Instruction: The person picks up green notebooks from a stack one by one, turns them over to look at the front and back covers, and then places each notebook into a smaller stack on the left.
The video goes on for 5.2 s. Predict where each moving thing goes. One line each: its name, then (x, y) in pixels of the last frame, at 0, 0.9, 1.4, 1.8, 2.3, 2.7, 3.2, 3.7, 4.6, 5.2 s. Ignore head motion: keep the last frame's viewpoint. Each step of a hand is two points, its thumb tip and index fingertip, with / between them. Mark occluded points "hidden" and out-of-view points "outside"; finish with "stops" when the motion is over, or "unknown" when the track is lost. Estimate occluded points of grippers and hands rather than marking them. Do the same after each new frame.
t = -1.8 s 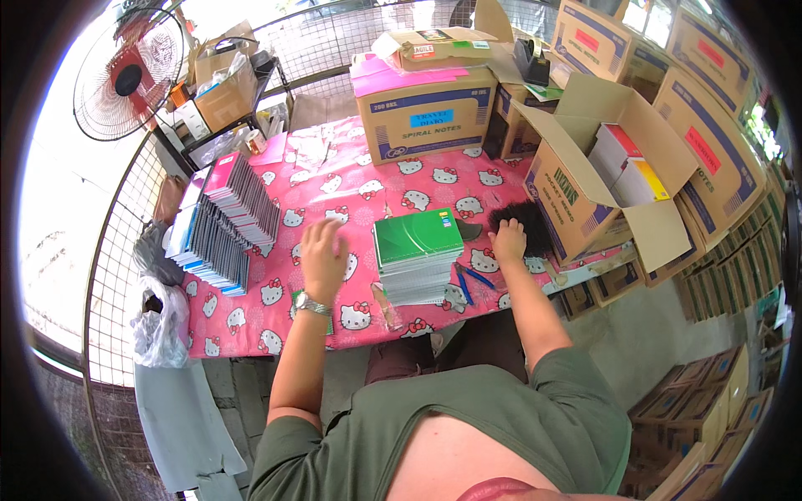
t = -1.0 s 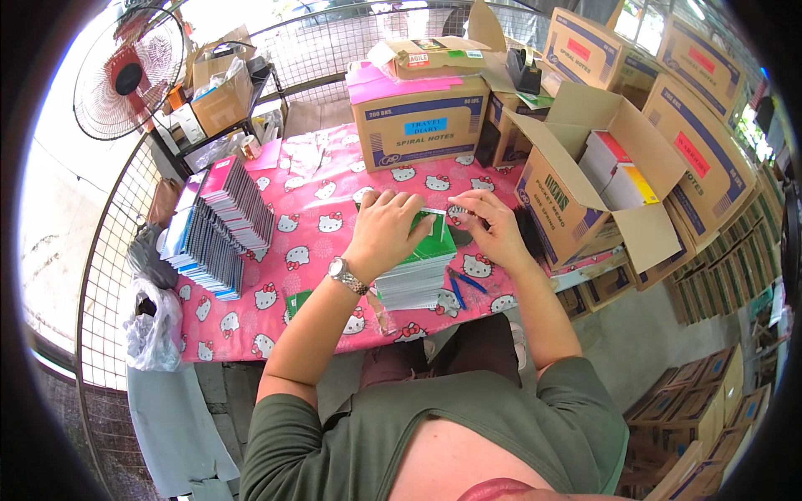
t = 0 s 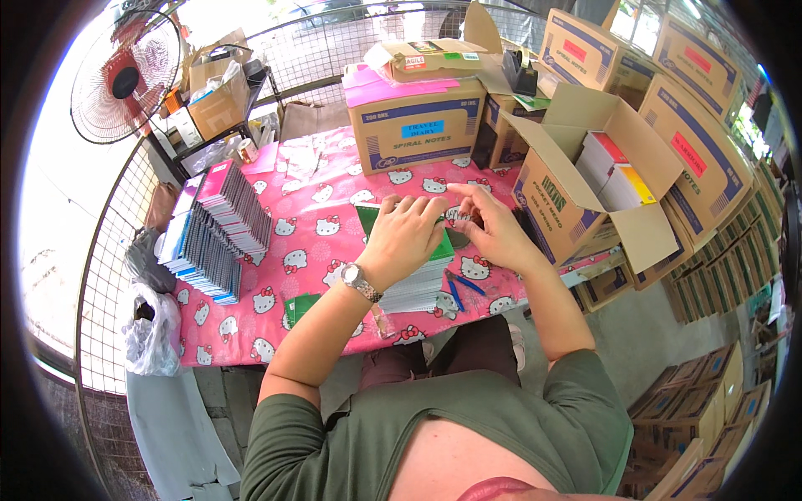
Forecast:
green notebook: (403, 228) (405, 238) (410, 238) (408, 242) (408, 237) (405, 219) (401, 224) (409, 209) (324, 214) (386, 208)
blue-handled cutting pliers: (457, 286) (457, 286) (457, 286) (457, 286) (457, 286) (457, 286) (451, 252) (406, 275) (483, 252) (384, 282)
gray-green flat pad: (459, 238) (446, 199) (453, 199) (439, 202) (424, 195) (465, 243) hidden hidden hidden hidden
black spiral coil: (471, 219) (468, 243) (446, 237) (423, 232) (402, 223) (397, 199) (392, 207) (404, 213) (317, 213) (378, 209)
left hand: (442, 225)/(437, 209) (425, 237)/(409, 218) (426, 239)/(409, 212) (427, 238)/(406, 212) (398, 224)/(386, 209) (383, 215)/(376, 210) (378, 223)/(373, 217) (377, 236)/(382, 217) (315, 243)/(307, 227) (355, 249)/(356, 222)
right hand: (458, 224)/(452, 191) (445, 200)/(438, 200) (456, 216)/(433, 202) (458, 209)/(429, 209) (432, 195)/(403, 198) (442, 260)/(452, 231) (448, 271)/(461, 230) (431, 268)/(405, 253) (471, 264)/(483, 237) (406, 298)/(397, 258)

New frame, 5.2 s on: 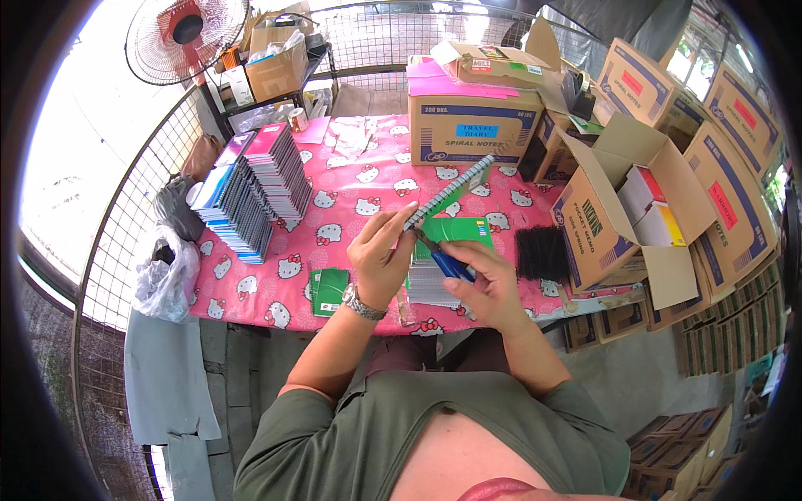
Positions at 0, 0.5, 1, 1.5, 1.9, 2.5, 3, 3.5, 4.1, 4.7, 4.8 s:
green notebook: (451, 193) (329, 292) stops
blue-handled cutting pliers: (445, 259) (493, 285) (482, 298) stops
gray-green flat pad: hidden hidden hidden hidden hidden hidden hidden (499, 202) (488, 214) (479, 211) (489, 199)
black spiral coil: (450, 190) (312, 289) (320, 285) hidden hidden hidden hidden hidden hidden hidden hidden
black spiral coil: hidden hidden hidden (521, 225) (517, 233) (515, 236) (513, 248) (523, 250) (501, 236) (478, 223) (472, 221)
left hand: (404, 229)/(413, 202) (315, 295)/(309, 290) (451, 263)/(457, 244) (460, 219)/(465, 210) (474, 232)/(466, 220) (474, 230)/(466, 220) (477, 239)/(476, 225) (461, 241)/(451, 220) (472, 241)/(461, 212) (460, 230)/(453, 205) (444, 223)/(440, 201)
right hand: (445, 286)/(444, 245) (491, 296)/(499, 277) (522, 253)/(530, 249) (508, 222)/(504, 206) (504, 234)/(501, 223) (503, 238)/(502, 227) (499, 235)/(492, 218) (504, 203)/(491, 194) (501, 221)/(477, 209) (485, 227)/(469, 206) (488, 208)/(464, 202)

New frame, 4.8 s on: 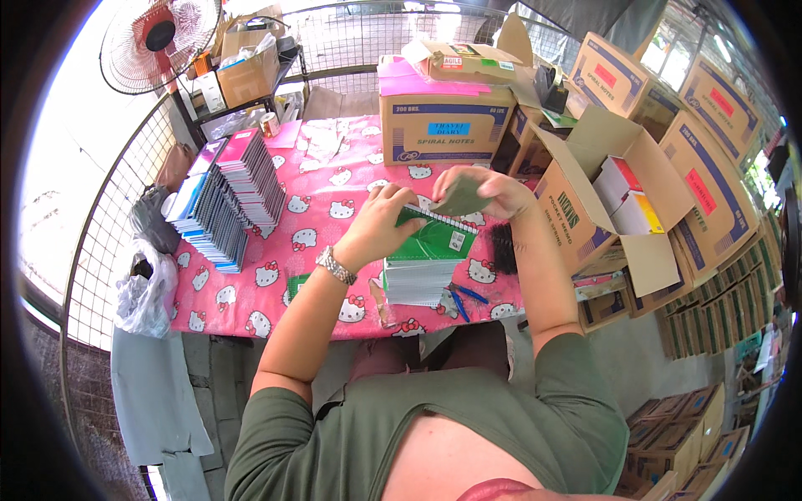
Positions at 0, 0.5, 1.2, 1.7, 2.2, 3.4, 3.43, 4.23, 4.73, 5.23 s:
green notebook: (436, 235) (431, 234) (433, 218) (432, 216) (425, 191) (307, 290) stops
blue-handled cutting pliers: (460, 296) (460, 296) (493, 271) (411, 244) (413, 240) (464, 294) stops
gray-green flat pad: (462, 197) (424, 203) hidden hidden hidden hidden hidden hidden hidden hidden
black spiral coil: (446, 219) (434, 214) (435, 200) (431, 200) (425, 188) (294, 290) (294, 290) hidden hidden hidden
left hand: (418, 223)/(413, 201) (412, 218)/(408, 201) (411, 212)/(403, 198) (403, 215)/(404, 209) (390, 216)/(395, 196) (432, 270)/(441, 253) (432, 270)/(442, 255) (446, 230)/(447, 217) (444, 228)/(446, 216) (444, 235)/(445, 220)
right hand: (462, 205)/(437, 201) (436, 209)/(425, 203) (485, 280)/(502, 261) (420, 264)/(429, 223) (418, 262)/(424, 229) (487, 243)/(489, 235) (491, 241)/(492, 232) (473, 236)/(468, 224) (475, 232)/(468, 218) (469, 216)/(461, 199)

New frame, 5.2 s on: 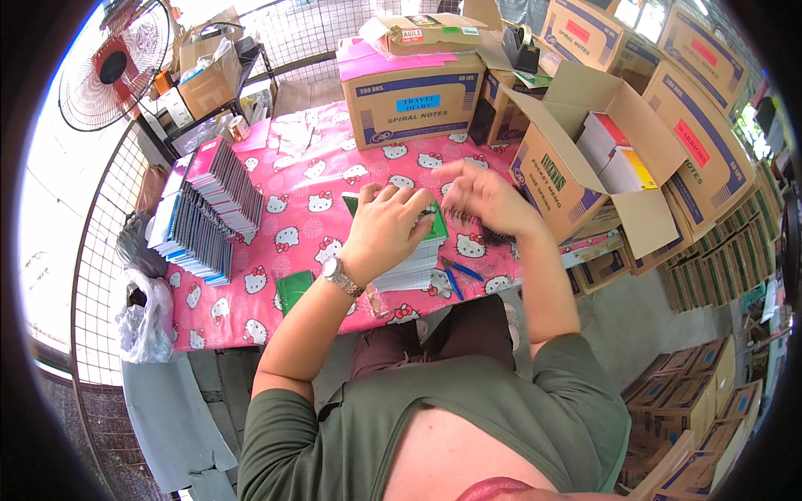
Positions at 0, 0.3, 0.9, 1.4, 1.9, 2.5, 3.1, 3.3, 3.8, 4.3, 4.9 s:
green notebook: (396, 217) (400, 214) (407, 221) (405, 221) (404, 224) (404, 216) (397, 195) (401, 196) (405, 192) (293, 234) (284, 292)
blue-handled cutting pliers: (454, 273) (454, 273) (454, 273) (454, 273) (454, 273) (454, 273) (454, 273) (457, 280) (377, 235) (466, 235) (449, 281)
gray-green flat pad: hidden hidden (456, 180) (452, 179) (446, 182) (413, 176) (459, 227) stops
black spiral coil: (471, 218) (473, 227) (474, 210) (450, 207) (431, 207) (408, 197) (398, 174) (403, 173) (403, 176) (276, 228) (277, 300)
left hand: (426, 216)/(425, 200) (441, 214)/(434, 203) (419, 213)/(400, 198) (421, 215)/(404, 194) (416, 214)/(402, 189) (391, 202)/(383, 186) (375, 186)/(370, 183) (376, 191)/(373, 189) (377, 199)/(375, 188) (274, 250)/(272, 245) (351, 252)/(342, 238)
right hand: (451, 193)/(440, 175) (429, 236)/(433, 223) (462, 179)/(451, 168) (465, 184)/(446, 174) (454, 185)/(438, 176) (436, 168)/(418, 161) (447, 254)/(453, 234) (461, 282)/(471, 261) (402, 245)/(405, 204) (469, 242)/(476, 219) (489, 224)/(495, 218)

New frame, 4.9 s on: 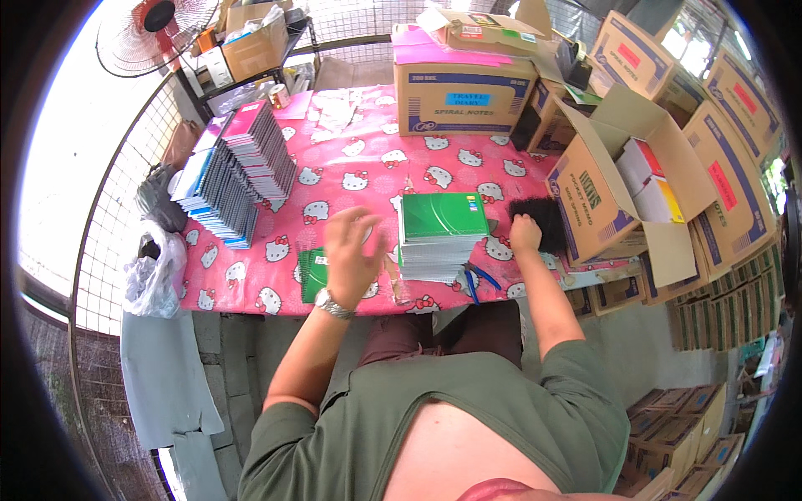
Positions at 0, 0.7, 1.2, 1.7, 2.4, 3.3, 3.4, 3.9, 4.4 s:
green notebook: (444, 215) (450, 201) (448, 201) (446, 200) (453, 201) (454, 211) (454, 216) (454, 209) (448, 210)
gray-green flat pad: (491, 226) (491, 226) (491, 226) (491, 226) hidden (480, 182) (499, 184) (472, 176) (472, 169)
black spiral coil: hidden hidden (509, 197) (507, 200) (518, 212) (491, 204) (486, 207) (468, 191) (458, 189)
left hand: (380, 236)/(375, 221) (458, 191)/(456, 178) (463, 195)/(453, 186) (468, 195)/(462, 184) (484, 207)/(478, 194) (461, 209)/(455, 182) (461, 211)/(454, 183) (451, 198)/(445, 176) (435, 188)/(431, 172)
right hand: (513, 227)/(518, 222) (517, 203)/(519, 197) (492, 194)/(487, 181) (491, 204)/(484, 185) (479, 215)/(492, 206) (502, 193)/(472, 172) (499, 195)/(473, 176) (494, 187)/(467, 170) (491, 172)/(460, 159)

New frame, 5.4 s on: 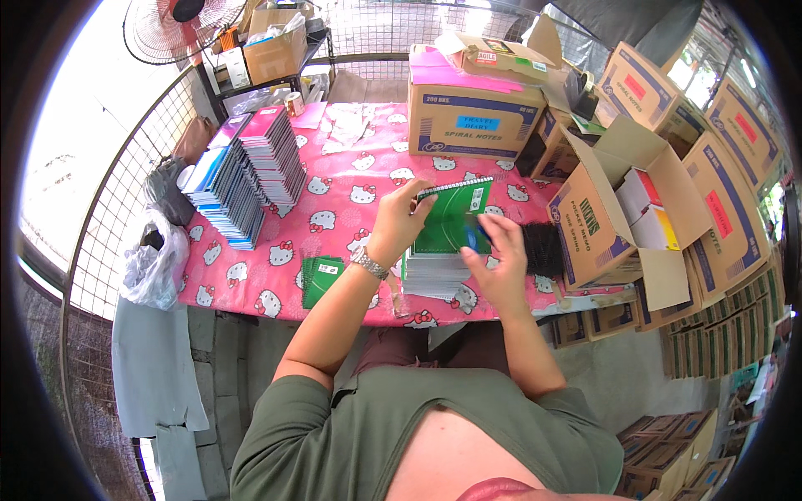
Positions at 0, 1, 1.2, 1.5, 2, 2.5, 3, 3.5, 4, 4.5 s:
green notebook: (451, 207) (325, 289) (330, 273) stops
green notebook: (445, 240) (445, 240) (445, 240) (445, 240) (448, 234) (444, 225) (447, 223) (448, 225) (447, 232) (453, 231)
blue-handled cutting pliers: (474, 234) (472, 298) (484, 295) stops
gray-green flat pad: hidden hidden hidden hidden hidden hidden hidden hidden (520, 198) (496, 210)
black spiral coil: hidden hidden hidden hidden (516, 235) (515, 224) (514, 229) (519, 239) (520, 240) (499, 232)
left hand: (432, 199)/(429, 186) (341, 257)/(334, 247) (346, 284)/(338, 254) (350, 264)/(340, 238) (454, 247)/(463, 236) (478, 219)/(466, 210) (487, 228)/(487, 213) (490, 232)/(485, 222) (467, 227)/(455, 209) (472, 230)/(463, 206)
right hand: (470, 249)/(487, 216) (475, 289)/(484, 270) (501, 250)/(511, 242) (513, 240)/(515, 235) (504, 236)/(503, 222) (501, 222)/(502, 213) (508, 223)/(506, 205) (463, 256)/(469, 249) (516, 214)/(515, 197) (512, 225)/(506, 206)

